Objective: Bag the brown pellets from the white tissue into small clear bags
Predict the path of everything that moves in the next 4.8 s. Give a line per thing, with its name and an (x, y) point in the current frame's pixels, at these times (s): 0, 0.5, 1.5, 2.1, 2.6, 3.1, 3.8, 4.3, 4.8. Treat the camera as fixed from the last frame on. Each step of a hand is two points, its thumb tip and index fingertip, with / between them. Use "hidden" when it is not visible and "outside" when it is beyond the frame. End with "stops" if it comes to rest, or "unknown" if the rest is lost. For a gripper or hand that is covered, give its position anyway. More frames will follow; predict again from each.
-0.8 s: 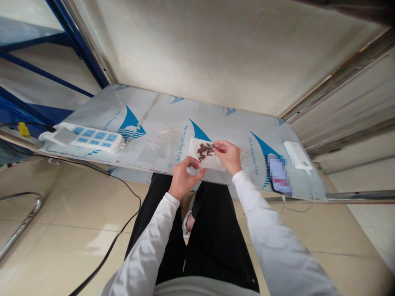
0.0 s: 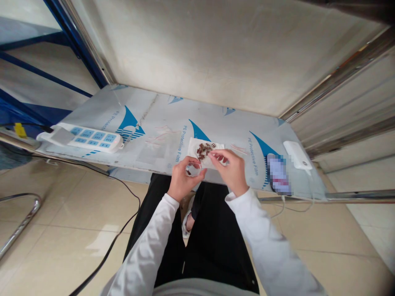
small clear zip bag: (193, 172) (192, 172) (203, 174) (205, 178) (207, 183) (210, 184) (237, 157) stops
left hand: (204, 170)/(199, 165) (203, 171)/(198, 166) (196, 166)/(197, 166) (203, 172)/(203, 171) (207, 175)/(206, 178) (208, 174)/(211, 178) (151, 152)/(142, 149) (144, 151)/(139, 147) (148, 147)/(141, 142)
right hand: (210, 156)/(209, 153) (212, 152)/(211, 152) (211, 173)/(211, 163) (208, 172)/(207, 170) (214, 175)/(209, 176) (213, 178)/(214, 181) (244, 147)/(251, 143) (230, 159)/(231, 151) (221, 167)/(223, 159)

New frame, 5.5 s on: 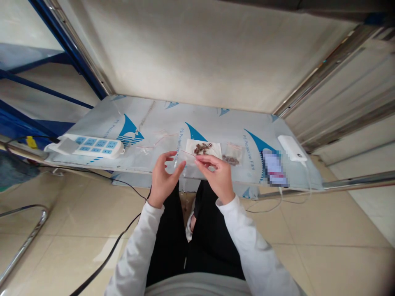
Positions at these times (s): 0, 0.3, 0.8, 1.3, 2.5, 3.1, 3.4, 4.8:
small clear zip bag: (187, 163) (195, 173) (197, 169) (200, 179) (184, 174) (191, 175) (185, 175) (179, 176)
left hand: (181, 162)/(176, 159) (193, 163)/(191, 165) (193, 173)/(191, 174) (207, 192)/(207, 167) (193, 174)/(188, 169) (197, 176)/(195, 170) (195, 174)/(190, 169) (188, 174)/(184, 170)
right hand: (197, 162)/(195, 158) (204, 170)/(199, 166) (206, 170)/(201, 164) (201, 181)/(197, 180) (201, 154)/(198, 154) (190, 175)/(189, 170) (203, 159)/(201, 156) (196, 160)/(192, 159)

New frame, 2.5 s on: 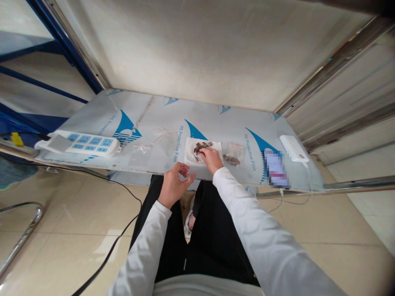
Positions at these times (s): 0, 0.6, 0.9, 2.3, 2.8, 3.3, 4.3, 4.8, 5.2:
small clear zip bag: (184, 175) (191, 176) (185, 176) (178, 177) (182, 176) (184, 184) (194, 185) (197, 184) (198, 187)
left hand: (193, 175)/(188, 170) (198, 177)/(195, 171) (196, 175)/(190, 170) (188, 175)/(183, 171) (191, 176)/(188, 170) (197, 184)/(190, 168) (193, 177)/(192, 178) stops
right hand: (202, 153)/(198, 153) (190, 177)/(189, 171) (203, 159)/(202, 156) (197, 160)/(192, 158) (186, 171)/(184, 165) (196, 182)/(192, 183) (201, 182)/(201, 178) (206, 180)/(206, 178) (209, 180)/(207, 180)

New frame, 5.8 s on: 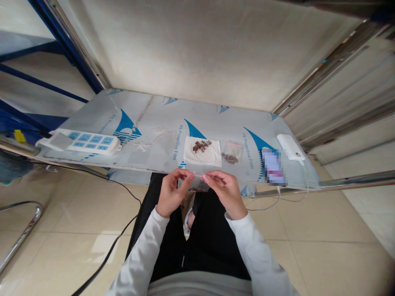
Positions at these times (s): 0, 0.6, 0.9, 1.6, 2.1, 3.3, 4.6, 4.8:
small clear zip bag: (197, 183) (199, 184) (198, 184) (228, 153) (233, 151) stops
small clear zip bag: hidden hidden hidden (150, 147) (144, 150) (190, 176) (193, 160) (193, 161)
left hand: (192, 177)/(192, 177) (197, 178)/(197, 178) (198, 178)/(196, 179) (162, 154)/(162, 154) (144, 151)/(137, 148) (197, 179)/(194, 171) (202, 161)/(197, 151) (199, 164)/(198, 155)
right hand: (204, 178)/(203, 178) (200, 180)/(199, 180) (203, 180)/(201, 182) (235, 147)/(236, 144) (233, 161)/(235, 153) (198, 169)/(195, 169) (194, 155)/(193, 150) (192, 162)/(191, 160)

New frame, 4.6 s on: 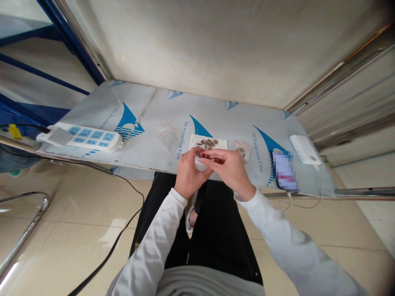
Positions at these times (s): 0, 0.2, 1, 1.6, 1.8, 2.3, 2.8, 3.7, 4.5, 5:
small clear zip bag: (201, 164) (200, 164) (184, 171) (191, 172) (195, 174) (207, 185) (207, 182) (208, 186) (239, 153) (239, 153)
small clear zip bag: hidden hidden hidden hidden hidden hidden hidden hidden (168, 137) (160, 140)
left hand: (210, 164)/(204, 153) (206, 167)/(205, 157) (195, 168)/(188, 163) (200, 172)/(195, 164) (202, 175)/(198, 166) (198, 176)/(198, 173) (201, 177)/(200, 175) (208, 180)/(207, 180) (176, 144)/(176, 146) (159, 140)/(157, 140)
right hand: (202, 158)/(201, 153) (199, 165)/(198, 163) (210, 150)/(208, 148) (196, 167)/(194, 163) (193, 178)/(190, 172) (216, 182)/(214, 181) (214, 180)/(212, 175) (212, 182)/(211, 182) (242, 144)/(244, 142) (243, 148)/(246, 140)

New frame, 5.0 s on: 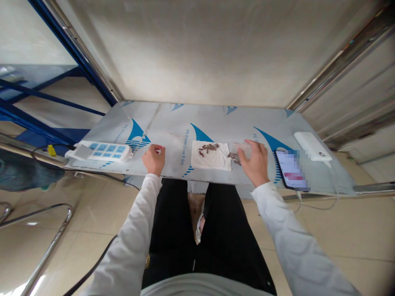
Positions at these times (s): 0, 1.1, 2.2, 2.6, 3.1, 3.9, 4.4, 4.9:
small clear zip bag: (164, 148) (194, 183) (184, 188) (182, 186) (181, 186) (191, 182) (189, 182) (187, 182)
left hand: (163, 148)/(162, 149) (191, 178)/(191, 178) (196, 187)/(189, 178) (194, 185)/(187, 177) (192, 185)/(186, 177) (197, 185)/(197, 175) (199, 179)/(193, 176) (198, 179)/(192, 177)
right hand: (241, 149)/(244, 141) (201, 176)/(197, 171) (203, 155)/(202, 155) (200, 152)/(199, 151) (200, 149)/(198, 150) (190, 184)/(190, 189) (208, 154)/(209, 151) (212, 152)/(209, 151)

